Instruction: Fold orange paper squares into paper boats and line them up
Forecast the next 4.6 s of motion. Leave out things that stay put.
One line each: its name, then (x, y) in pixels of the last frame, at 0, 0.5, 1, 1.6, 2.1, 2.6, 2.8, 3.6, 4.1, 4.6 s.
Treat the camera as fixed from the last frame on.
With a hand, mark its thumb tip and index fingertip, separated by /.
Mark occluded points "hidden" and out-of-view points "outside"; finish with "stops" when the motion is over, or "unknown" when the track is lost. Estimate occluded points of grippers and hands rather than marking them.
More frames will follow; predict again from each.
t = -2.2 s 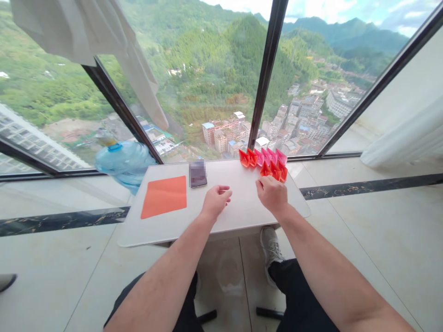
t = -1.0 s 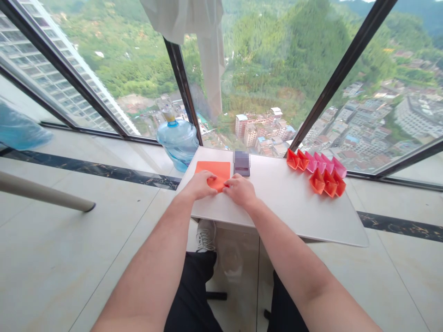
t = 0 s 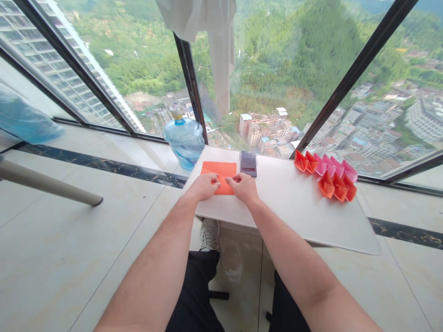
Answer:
orange paper sheet: (219, 176) (219, 175) (218, 175) (223, 174) (268, 187) (304, 191) (303, 192) (285, 198) (289, 191) (287, 186)
left hand: (218, 185)/(220, 188) (222, 193)/(222, 186) (220, 187)/(221, 189) (215, 164)/(217, 171) (237, 171)/(233, 172) (293, 186)/(284, 184) (290, 187)/(283, 182) (270, 188)/(267, 185) (273, 189)/(267, 183) (276, 182)/(267, 183)
right hand: (227, 179)/(231, 181) (230, 189)/(227, 185) (232, 185)/(227, 187) (235, 183)/(232, 183) (284, 194)/(283, 182) (319, 195)/(319, 198) (323, 196)/(320, 197) (304, 199)/(300, 193) (304, 200)/(301, 189) (302, 189)/(298, 190)

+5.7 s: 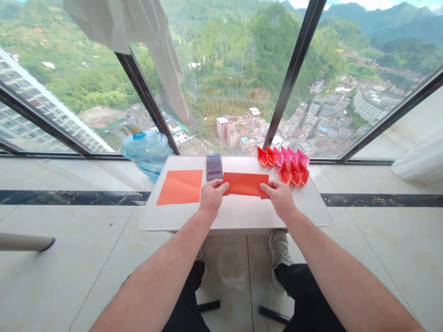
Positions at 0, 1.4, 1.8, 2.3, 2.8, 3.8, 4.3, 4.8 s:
orange paper sheet: (246, 184) (245, 184) (245, 184) (245, 184) (255, 212) (246, 204) (249, 199) (240, 204)
left hand: (232, 182)/(229, 185) (230, 181)/(228, 184) (230, 180)/(228, 185) (230, 180)/(228, 185) (243, 196)/(239, 201) (240, 179)/(235, 186) (242, 182)/(239, 190) (241, 184)/(238, 191)
right hand: (259, 184)/(262, 189) (259, 183)/(261, 190) (259, 183)/(261, 190) (259, 183)/(260, 190) (255, 188)/(253, 187) (248, 179)/(251, 185) (255, 175)/(255, 182) (248, 179)/(247, 175)

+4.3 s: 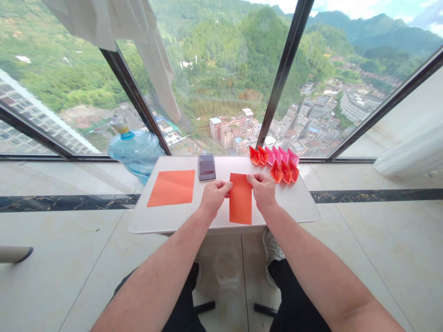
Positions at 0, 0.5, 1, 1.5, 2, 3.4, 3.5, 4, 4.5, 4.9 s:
orange paper sheet: (241, 198) (233, 203) (233, 209) (256, 184) (239, 195) (237, 201) stops
left hand: (234, 182)/(232, 189) (233, 183)/(230, 190) (238, 190)/(233, 199) (214, 181)/(211, 188) (225, 186)/(224, 188) (234, 202)/(239, 196) stops
right hand: (246, 175)/(247, 181) (240, 179)/(240, 174) (241, 184)/(243, 188) (266, 169)/(269, 173) (249, 178)/(251, 183) (243, 200)/(237, 200) (244, 201)/(237, 201) (245, 202)/(238, 201) (245, 189)/(245, 194) (246, 197)/(239, 196)

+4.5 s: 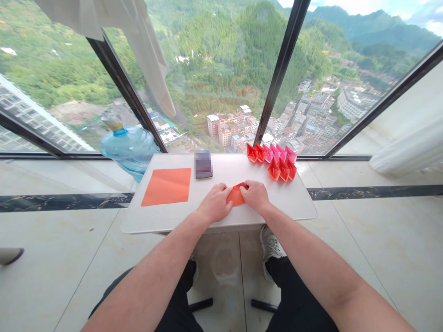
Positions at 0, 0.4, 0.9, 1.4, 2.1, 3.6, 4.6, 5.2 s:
right hand: (243, 187)/(243, 192) (243, 195)/(236, 194) (242, 198)/(236, 199) (243, 198)/(235, 199) (244, 198)/(238, 202) (254, 200)/(253, 202) (246, 195)/(236, 191) (245, 206)/(242, 206)

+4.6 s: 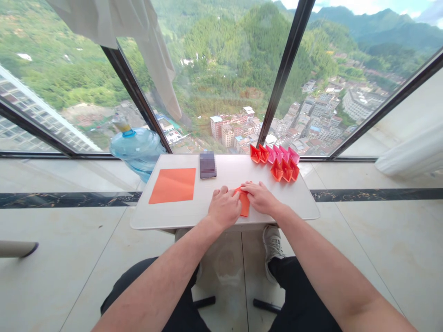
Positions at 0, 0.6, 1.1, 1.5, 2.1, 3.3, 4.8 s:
orange paper sheet: (243, 202) (239, 192) stops
right hand: (249, 195)/(239, 191) (248, 205)/(245, 205) (250, 201)/(248, 204) (254, 197)/(249, 199) (248, 192)/(248, 194) (246, 191)/(248, 192) (257, 189)/(258, 190)

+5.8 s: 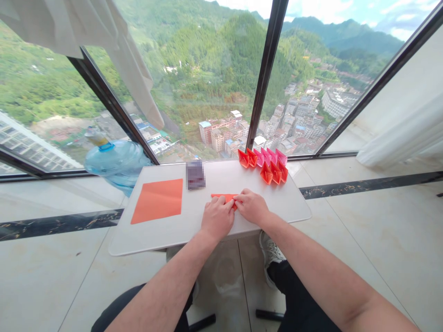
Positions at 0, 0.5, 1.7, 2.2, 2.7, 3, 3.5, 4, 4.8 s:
orange paper sheet: (228, 200) (228, 200) (231, 205) (230, 207) (231, 210) (230, 211) (230, 213) (231, 214) (230, 210)
left hand: (233, 208)/(234, 204) (231, 207)/(233, 201) (225, 207)/(223, 197) (224, 209)/(223, 204) (219, 204)/(223, 206) (217, 205)/(222, 208) (218, 207)/(222, 211) (223, 211)/(228, 209) (227, 216)/(231, 206)

